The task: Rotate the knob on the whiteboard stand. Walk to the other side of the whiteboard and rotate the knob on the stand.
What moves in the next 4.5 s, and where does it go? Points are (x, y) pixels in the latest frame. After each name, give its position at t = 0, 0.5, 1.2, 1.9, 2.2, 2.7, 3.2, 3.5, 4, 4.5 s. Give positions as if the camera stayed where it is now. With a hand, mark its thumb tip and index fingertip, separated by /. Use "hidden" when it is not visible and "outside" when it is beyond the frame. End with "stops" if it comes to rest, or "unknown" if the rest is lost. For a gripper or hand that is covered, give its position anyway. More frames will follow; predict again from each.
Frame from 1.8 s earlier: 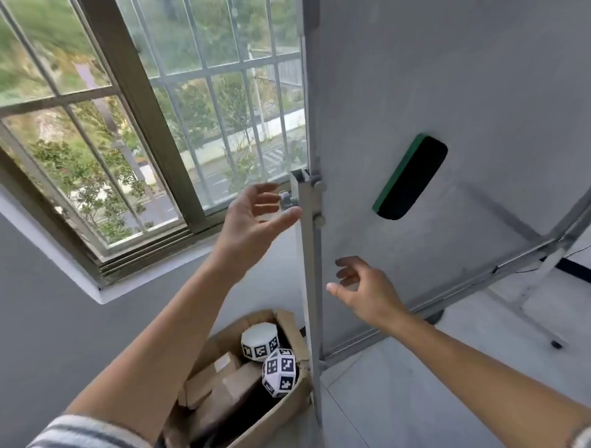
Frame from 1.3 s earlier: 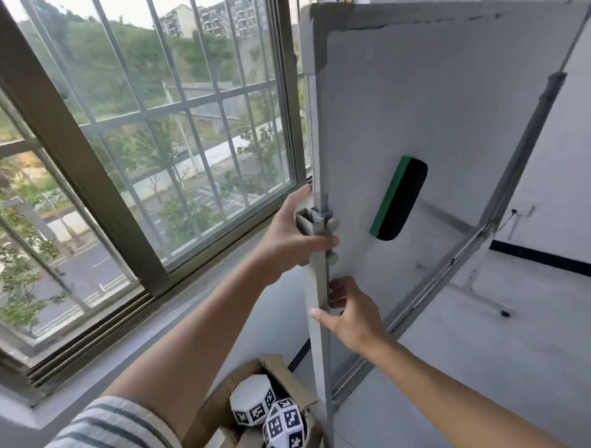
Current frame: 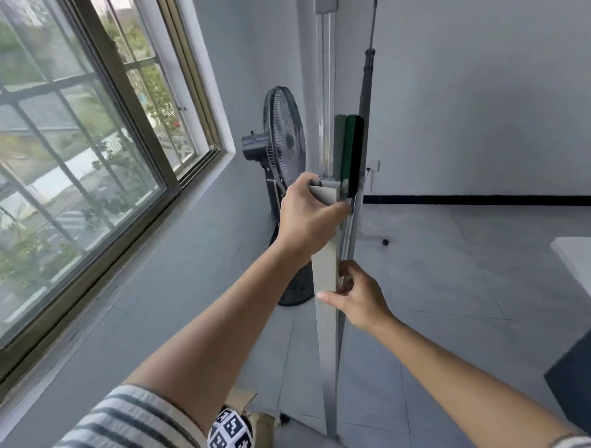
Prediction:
whiteboard on wheeled stand: (339, 185) (375, 165) (372, 132) (362, 128) (356, 138) stops
left hand: (343, 210)/(332, 195) (402, 168)/(392, 157) (363, 132)/(360, 119) (351, 113)/(349, 106) (355, 208)/(340, 209) (426, 203)/(422, 204) (437, 156)/(438, 155) (451, 134)/(450, 134) (439, 97)/(439, 95) (439, 57)/(436, 56)
right hand: (317, 295)/(329, 274) (368, 249)/(375, 234) (341, 195)/(352, 190) (341, 186)/(346, 182) (418, 213)/(417, 212) (491, 202)/(492, 202) (527, 168)/(526, 168) (527, 146)/(526, 147) (471, 104)/(471, 105) (433, 90)/(424, 88)

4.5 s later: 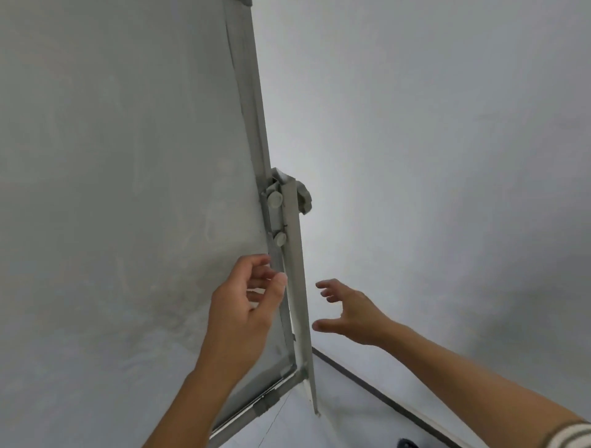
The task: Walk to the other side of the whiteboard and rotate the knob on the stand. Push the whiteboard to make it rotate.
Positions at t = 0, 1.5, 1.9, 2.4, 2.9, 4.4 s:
whiteboard on wheeled stand: (129, 212) outside hidden hidden hidden hidden
right hand: (310, 327)/(315, 288) outside outside unknown

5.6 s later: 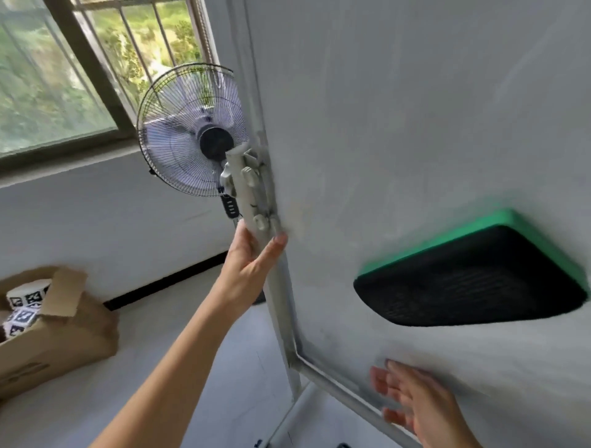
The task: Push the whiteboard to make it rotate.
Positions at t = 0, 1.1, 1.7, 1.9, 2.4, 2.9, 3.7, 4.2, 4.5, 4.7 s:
whiteboard on wheeled stand: (425, 185) outside outside outside outside hidden hidden hidden hidden hidden
left hand: (284, 236)/(280, 230) (369, 211)/(375, 193) (414, 203)/(424, 198) (445, 200)/(474, 220) outside unknown
right hand: (384, 362)/(379, 361) (331, 261)/(389, 277) (393, 237)/(442, 265) (416, 257)/(460, 284) (570, 355)/outside outside unknown

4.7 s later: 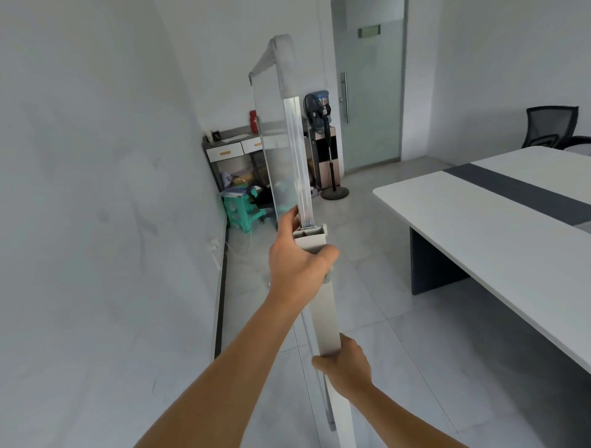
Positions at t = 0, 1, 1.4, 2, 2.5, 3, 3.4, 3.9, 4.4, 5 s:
whiteboard on wheeled stand: (288, 194) (281, 138) (283, 127) (299, 112) (315, 102) (335, 94) (349, 90) (360, 85) (366, 85) (350, 90)
left hand: (331, 250)/(309, 207) (284, 152)/(281, 136) (283, 138)/(282, 125) (293, 121)/(293, 113) (308, 109)/(310, 103) (325, 102)/(326, 96) (338, 96)/(339, 93) (350, 91)/(351, 87) (356, 89)/(357, 85) (341, 91)/(341, 88)
right hand: (317, 362)/(328, 355) (281, 215)/(286, 212) (280, 190)/(286, 189) (290, 164)/(295, 163) (305, 147)/(310, 146) (322, 135)/(327, 134) (333, 128)/(339, 127) (346, 120)/(350, 119) (353, 118)/(357, 118) (340, 119)/(343, 119)

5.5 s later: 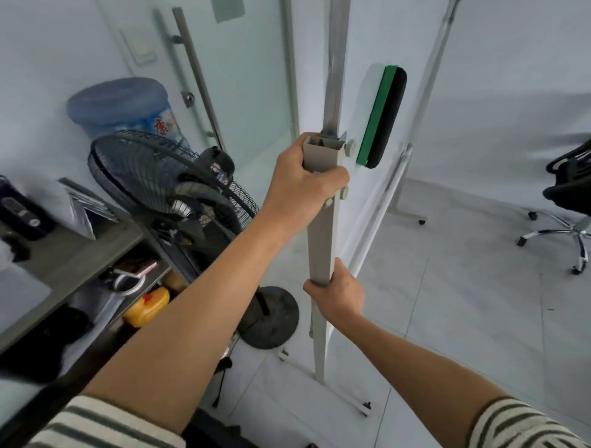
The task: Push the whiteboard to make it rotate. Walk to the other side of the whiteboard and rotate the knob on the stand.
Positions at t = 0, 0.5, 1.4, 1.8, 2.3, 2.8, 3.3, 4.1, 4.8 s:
whiteboard on wheeled stand: (374, 129) (419, 173) (273, 149) (273, 149) (273, 149) (273, 149) (273, 149) (384, 19) (395, 20)
left hand: (340, 176)/(339, 156) (312, 220)/(288, 208) (460, 357)/(451, 346) (469, 266)/(469, 260) (502, 175)/(496, 173) (460, 102)/(455, 104) (460, 23)/(447, 18) (418, 11)/(413, 12) (430, 4)/(425, 4)
right hand: (310, 282)/(327, 278) (328, 347)/(328, 330) outside outside outside (516, 131)/(515, 129) (447, 73)/(438, 68) (400, 72)/(395, 71) (409, 62)/(404, 62)

